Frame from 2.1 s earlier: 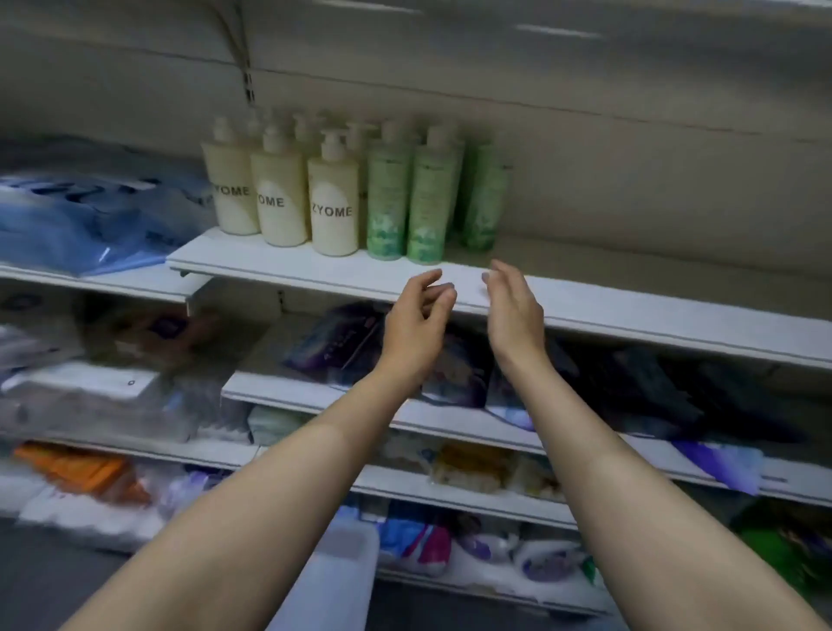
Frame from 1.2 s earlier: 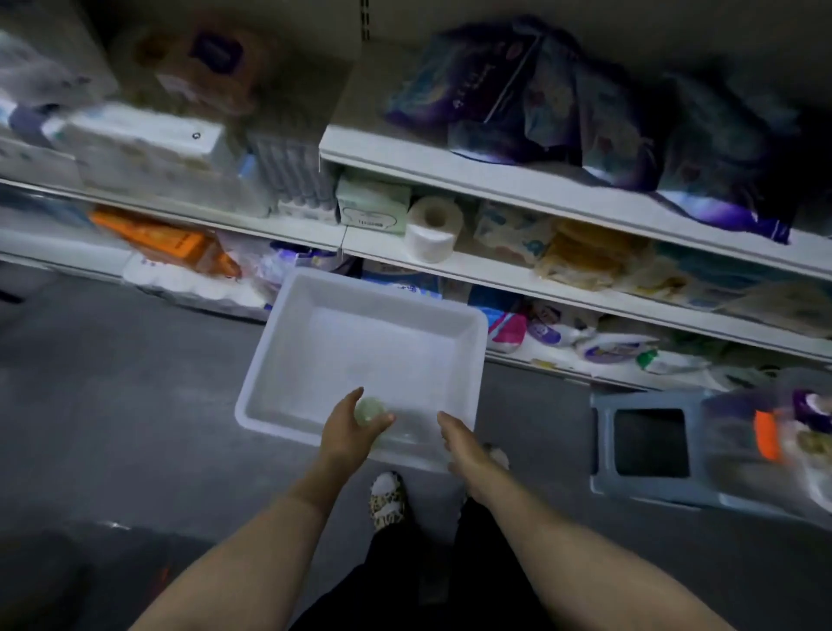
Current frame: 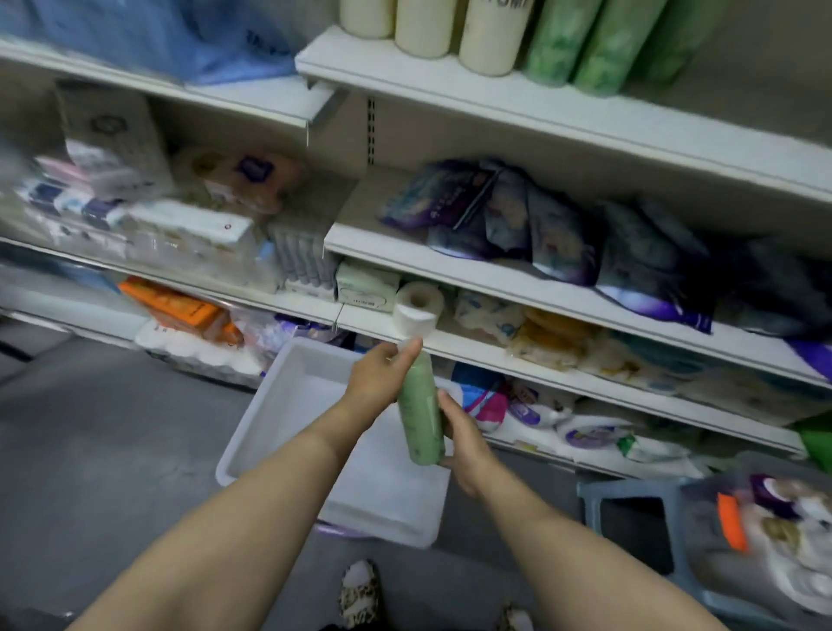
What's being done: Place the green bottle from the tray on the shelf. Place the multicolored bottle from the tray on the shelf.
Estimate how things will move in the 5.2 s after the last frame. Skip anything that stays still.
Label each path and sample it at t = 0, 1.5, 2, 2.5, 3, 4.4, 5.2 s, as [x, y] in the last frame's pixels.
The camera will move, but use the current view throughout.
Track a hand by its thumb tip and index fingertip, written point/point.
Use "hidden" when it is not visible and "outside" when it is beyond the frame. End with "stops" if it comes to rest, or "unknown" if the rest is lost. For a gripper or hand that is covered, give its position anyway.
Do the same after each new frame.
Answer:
green bottle: [420, 409] outside [758, 36] [717, 10] stops
Olay pump bottle with pink flowers: hidden hidden hidden hidden hidden outside [830, 588]
left hand: [422, 337]/[411, 361] outside [767, 65]/[755, 15] [722, 36]/[691, 22] outside/[805, 16] outside outside
right hand: [440, 388]/[420, 395] outside outside/[784, 43] [780, 20]/[747, 31] outside outside outside/[816, 570]

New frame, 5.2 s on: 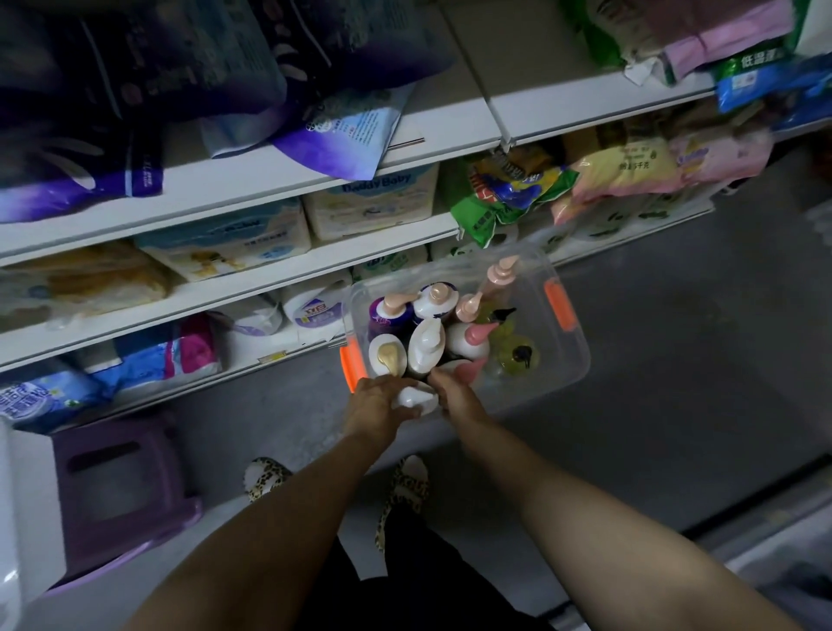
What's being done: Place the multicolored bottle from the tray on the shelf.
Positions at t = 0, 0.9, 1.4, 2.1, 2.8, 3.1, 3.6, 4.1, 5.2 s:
Olay pump bottle with pink flowers: [416, 399] [419, 345] [387, 195] outside hidden hidden hidden hidden hidden
left hand: [422, 408]/[423, 384] [435, 253]/[432, 250] outside unknown
right hand: [429, 373]/[416, 382] [460, 257]/[431, 270] [443, 153]/[375, 178] outside unknown

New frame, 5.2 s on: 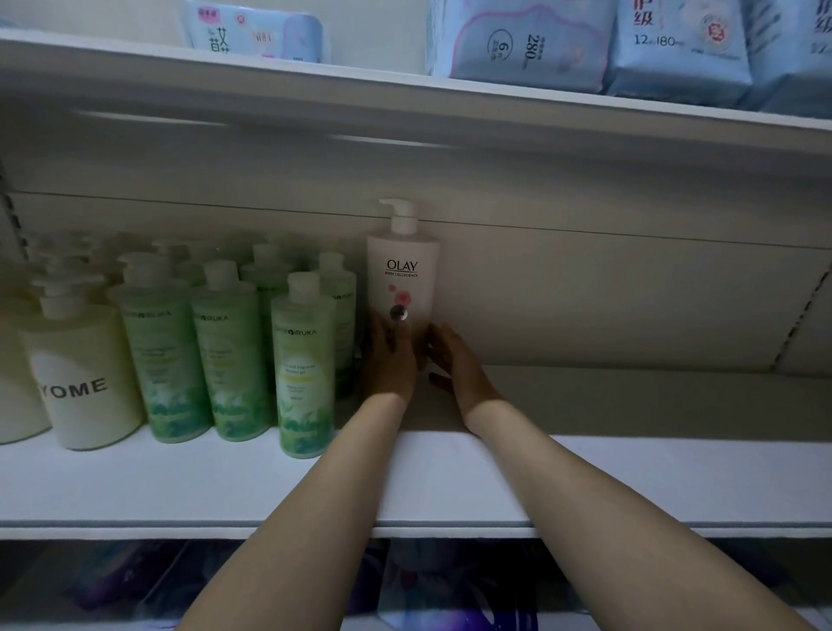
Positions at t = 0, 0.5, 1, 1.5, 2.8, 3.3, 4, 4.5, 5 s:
left hand: [399, 319]/[368, 312] [396, 320]/[369, 317] [515, 361]/[481, 372] [831, 549]/[771, 544] outside outside outside outside outside
right hand: [440, 328]/[425, 327] [439, 331]/[422, 333] [553, 348]/[525, 357] outside/[790, 508] outside outside outside outside outside

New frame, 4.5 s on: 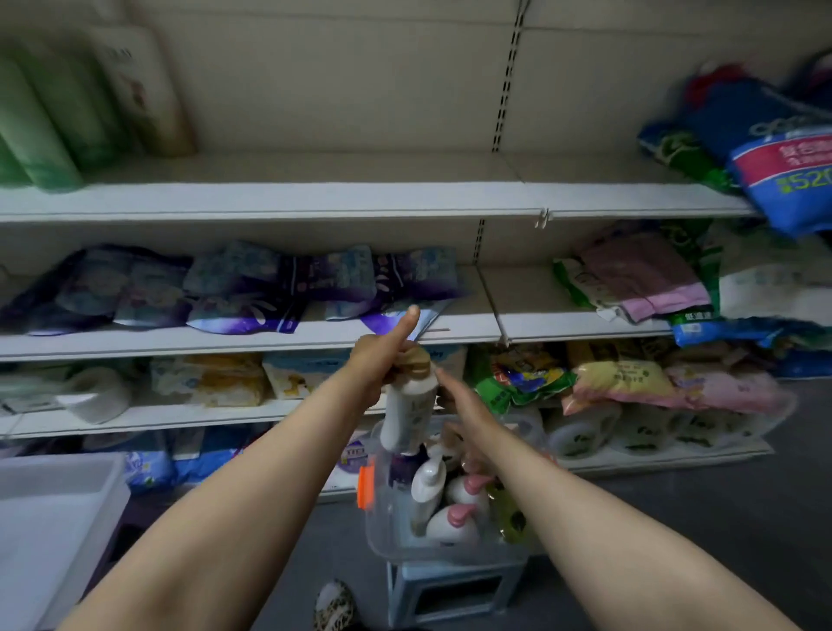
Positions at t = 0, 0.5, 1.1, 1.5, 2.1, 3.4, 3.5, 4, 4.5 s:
white bottle with gold pump: [408, 406] [402, 430] [394, 482] stops
Olay pump bottle with green leaf: [426, 492] [426, 492] [426, 492] [428, 464] [430, 471] [374, 226] [353, 197] [203, 121] [155, 114]
left hand: [420, 310]/[420, 349] [413, 339]/[421, 369] [401, 431]/[401, 460] [442, 454]/[434, 453] [435, 473]/[426, 462] [393, 235]/[326, 191] [380, 214]/[305, 169] [202, 108]/[226, 127] [171, 143]/[157, 115]
right hand: [434, 366]/[418, 368] [438, 380]/[432, 386] [448, 417]/[437, 428] [453, 440]/[447, 447] [470, 458]/[466, 470] [389, 235]/[377, 249] [383, 212]/[361, 226] [250, 145]/[243, 168] [177, 145]/[207, 133]

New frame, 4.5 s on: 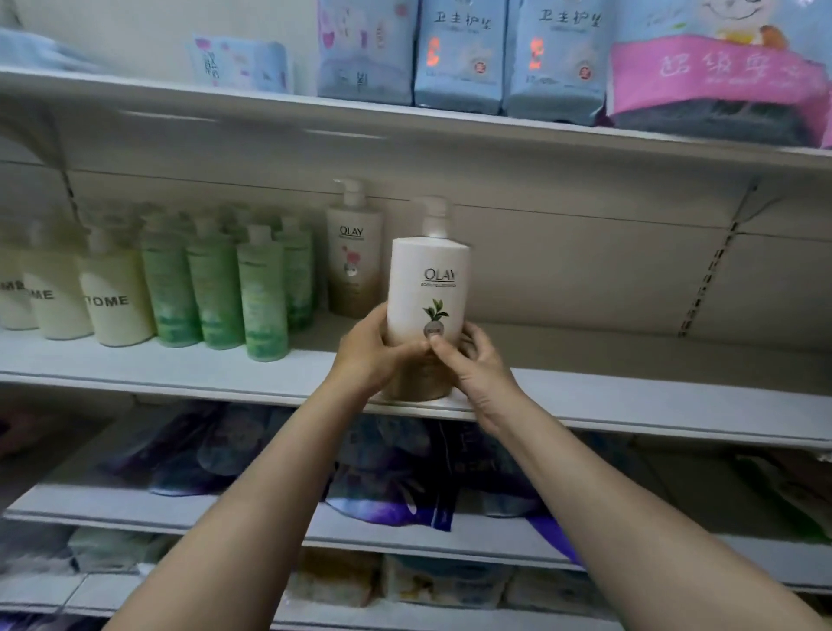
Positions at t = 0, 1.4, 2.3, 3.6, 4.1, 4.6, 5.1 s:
Olay pump bottle with green leaf: [426, 312] [352, 270] stops
Dove bottle with pink pump: outside outside outside outside outside outside [792, 557]
left hand: [434, 341]/[412, 307] [389, 302]/[358, 303] outside outside outside outside outside/[733, 482]
right hand: [429, 339]/[446, 322] [427, 316]/[436, 321] outside outside outside outside outside/[776, 551]

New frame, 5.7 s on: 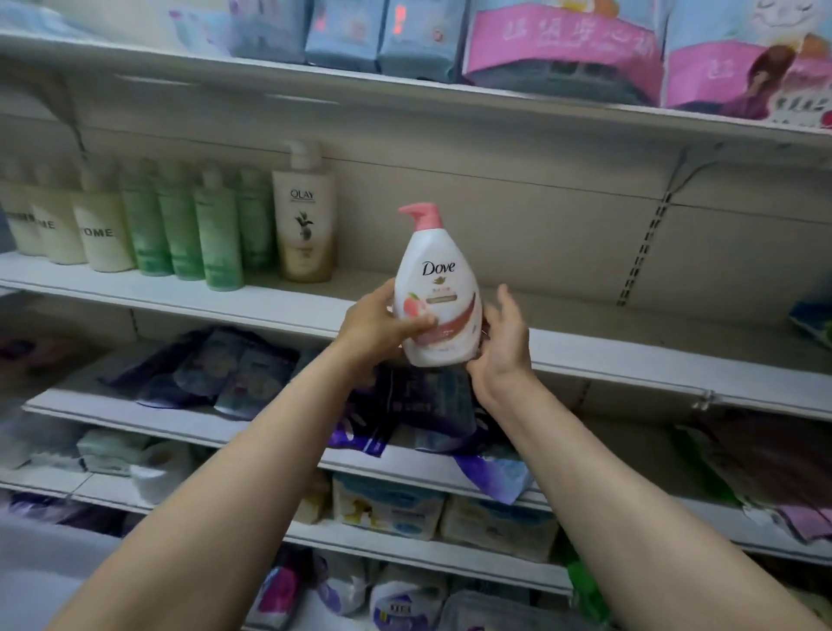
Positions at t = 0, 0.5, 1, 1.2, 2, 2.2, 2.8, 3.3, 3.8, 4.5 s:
Dove bottle with pink pump: [437, 295] [372, 252] [367, 234] [366, 235] [362, 227] [362, 226] [367, 241] [367, 241] [367, 241] hidden
left hand: [438, 319]/[424, 291] [367, 278]/[351, 276] [358, 250]/[347, 234] [354, 244]/[349, 240] [369, 254]/[351, 237] [368, 253]/[358, 247] [452, 265]/[443, 271] [560, 379]/[549, 379] outside/[575, 623] outside
right hand: [497, 290]/[449, 298] [408, 251]/[387, 262] [396, 243]/[388, 246] [403, 248]/[397, 247] [392, 242]/[383, 245] [393, 240]/[389, 246] [483, 265]/[476, 278] [615, 389]/[594, 392] outside outside

